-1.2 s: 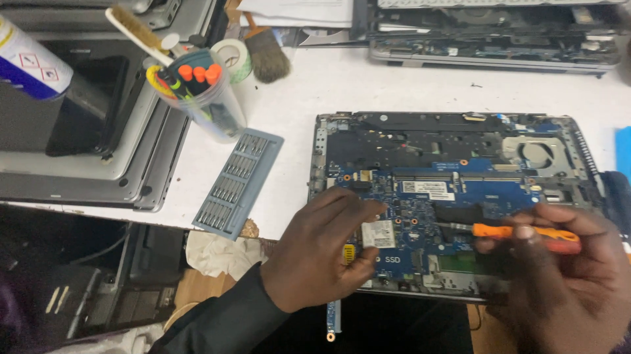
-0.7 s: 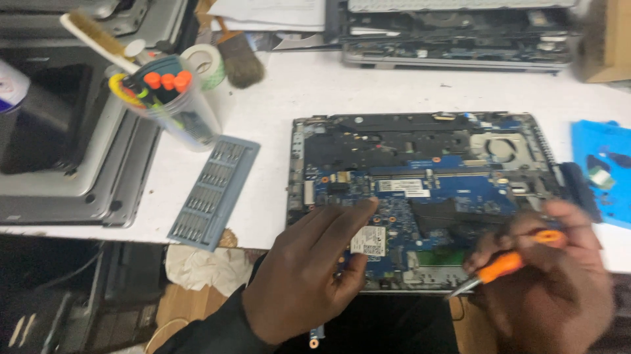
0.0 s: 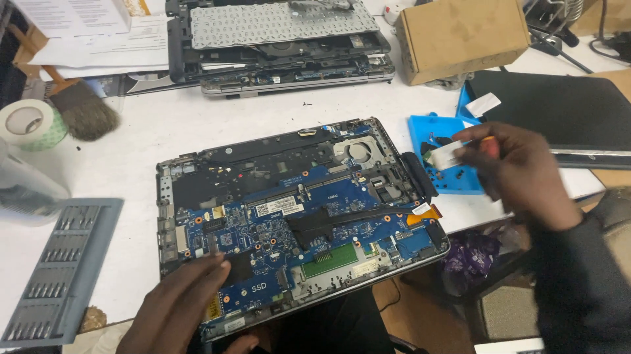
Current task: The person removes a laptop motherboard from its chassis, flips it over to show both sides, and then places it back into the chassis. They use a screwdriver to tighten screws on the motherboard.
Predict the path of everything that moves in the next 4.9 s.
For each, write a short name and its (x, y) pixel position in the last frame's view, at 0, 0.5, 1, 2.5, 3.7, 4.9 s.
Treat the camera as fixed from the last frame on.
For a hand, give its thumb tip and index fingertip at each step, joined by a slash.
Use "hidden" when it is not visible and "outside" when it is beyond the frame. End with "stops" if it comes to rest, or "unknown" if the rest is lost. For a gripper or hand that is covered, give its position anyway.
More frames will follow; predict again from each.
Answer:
orange-handled screwdriver: (490, 149) (490, 147) (455, 178) (436, 224) (302, 195) (256, 219)
blue laptop motherboard: (294, 234) (294, 234) (292, 230) (259, 243) (256, 251) (259, 254)
left hand: (251, 345)/(234, 259) outside/(218, 283) outside/(161, 320) unknown
right hand: (451, 157)/(448, 147) (465, 143)/(458, 134) (427, 185)/(430, 182) (415, 229)/(412, 231) (288, 189)/(283, 170) (286, 214)/(256, 223)

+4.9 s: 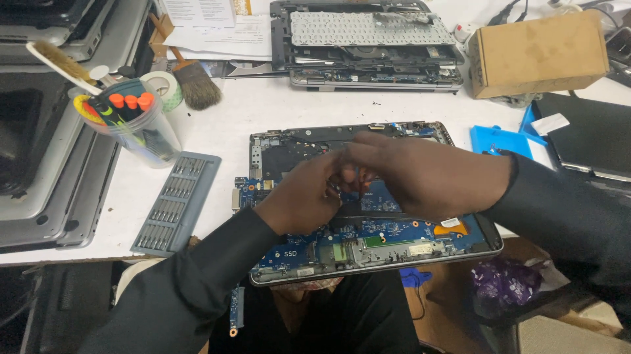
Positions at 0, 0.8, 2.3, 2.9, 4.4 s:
orange-handled screwdriver: (355, 180) hidden (374, 187) (384, 189) (372, 206)
blue laptop motherboard: (340, 216) (342, 217) (346, 222) (351, 229) (343, 235)
left hand: (335, 196)/(358, 180) (376, 186)/(389, 140) (361, 190)/(383, 161) (377, 194)/(388, 158) (368, 193)/(379, 170)
right hand: (380, 180)/(355, 183) (361, 182)/(348, 177) (374, 178)/(360, 173) (402, 191)/(368, 186) (380, 191)/(361, 173)

